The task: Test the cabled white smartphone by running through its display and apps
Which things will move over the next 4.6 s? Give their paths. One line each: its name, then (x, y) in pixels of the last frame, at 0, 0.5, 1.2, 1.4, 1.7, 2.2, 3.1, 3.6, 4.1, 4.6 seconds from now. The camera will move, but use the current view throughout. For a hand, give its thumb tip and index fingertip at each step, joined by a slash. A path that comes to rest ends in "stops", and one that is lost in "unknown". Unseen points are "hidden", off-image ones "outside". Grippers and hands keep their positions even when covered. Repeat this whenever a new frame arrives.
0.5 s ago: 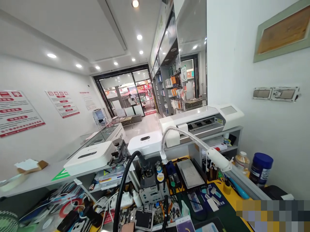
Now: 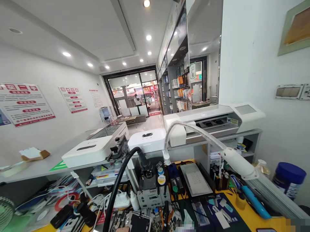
white smartphone: (186, 230) outside outside outside outside outside stops
left hand: (142, 211)/(145, 195) outside outside outside/(190, 228) outside outside outside outside outside outside
right hand: (198, 183)/(194, 180) outside outside outside outside outside outside outside outside outside

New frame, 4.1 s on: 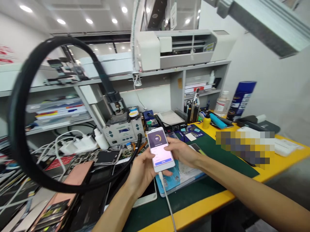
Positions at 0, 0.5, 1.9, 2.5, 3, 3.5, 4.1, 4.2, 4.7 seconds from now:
right hand: (164, 149)/(158, 144) (165, 148)/(160, 145) (164, 145)/(155, 142) (168, 154)/(155, 143) (166, 149)/(154, 142) (165, 148)/(155, 143) (167, 165)/(154, 144) (167, 164)/(154, 143) (169, 160)/(155, 143)

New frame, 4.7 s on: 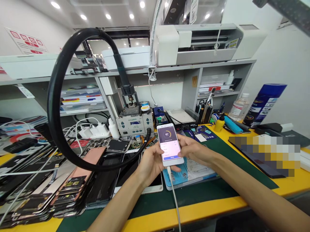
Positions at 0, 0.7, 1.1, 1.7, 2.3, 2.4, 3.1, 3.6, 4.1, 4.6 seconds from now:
white charging cable: (175, 199) (176, 200) (176, 201) (176, 202) (176, 200) (176, 200) (178, 206) (179, 208) (179, 210) (180, 213)
left hand: (164, 152)/(171, 138) (165, 146)/(170, 137) (166, 144)/(171, 136) (166, 145)/(170, 136) (165, 151)/(171, 136) (165, 150)/(171, 136) (164, 151)/(173, 137) (163, 150)/(174, 137) stops
right hand: (179, 155)/(165, 137) (176, 134)/(164, 137) (176, 134)/(164, 135) (175, 135)/(164, 135) (174, 145)/(165, 137) (175, 143)/(165, 137) (177, 136)/(165, 137) (180, 133)/(171, 130) (183, 145)/(171, 142) (181, 145)/(170, 140)

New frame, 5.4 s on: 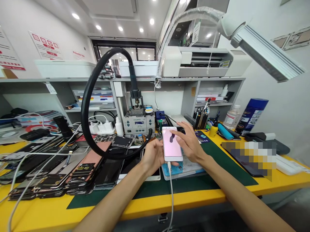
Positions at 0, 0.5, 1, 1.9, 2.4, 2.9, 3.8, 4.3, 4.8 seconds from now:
right hand: (178, 138)/(171, 132) (177, 140)/(168, 135) (181, 138)/(171, 138) (176, 145)/(166, 145) (179, 140)/(169, 140) (178, 141)/(169, 140) (175, 139)/(166, 133) (183, 133)/(174, 129) (181, 137)/(172, 135)

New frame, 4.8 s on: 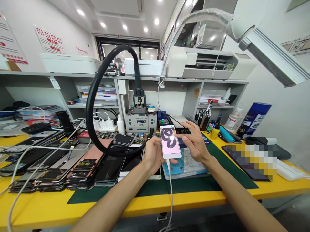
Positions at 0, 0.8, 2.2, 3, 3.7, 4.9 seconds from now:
left hand: (163, 139)/(173, 137) (160, 136)/(170, 135) (162, 135)/(173, 135) (164, 135)/(177, 137) (163, 135)/(176, 136) (157, 131)/(170, 132)
right hand: (184, 137)/(175, 135) (180, 146)/(172, 148) (183, 141)/(173, 139) (182, 140)/(174, 135) (177, 151)/(168, 149) (179, 148)/(170, 139)

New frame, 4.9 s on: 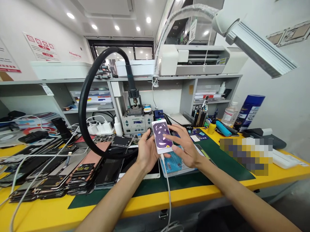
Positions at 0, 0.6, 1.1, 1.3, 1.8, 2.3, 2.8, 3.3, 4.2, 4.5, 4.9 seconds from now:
right hand: (174, 146)/(165, 137) (180, 135)/(174, 128) (177, 146)/(170, 147) (174, 150)/(167, 149) (175, 149)/(169, 149) (177, 146)/(172, 147) (176, 148)/(170, 149) (173, 152)/(166, 151) (176, 150)/(173, 153) (176, 152)/(172, 154) (175, 152)/(169, 152)

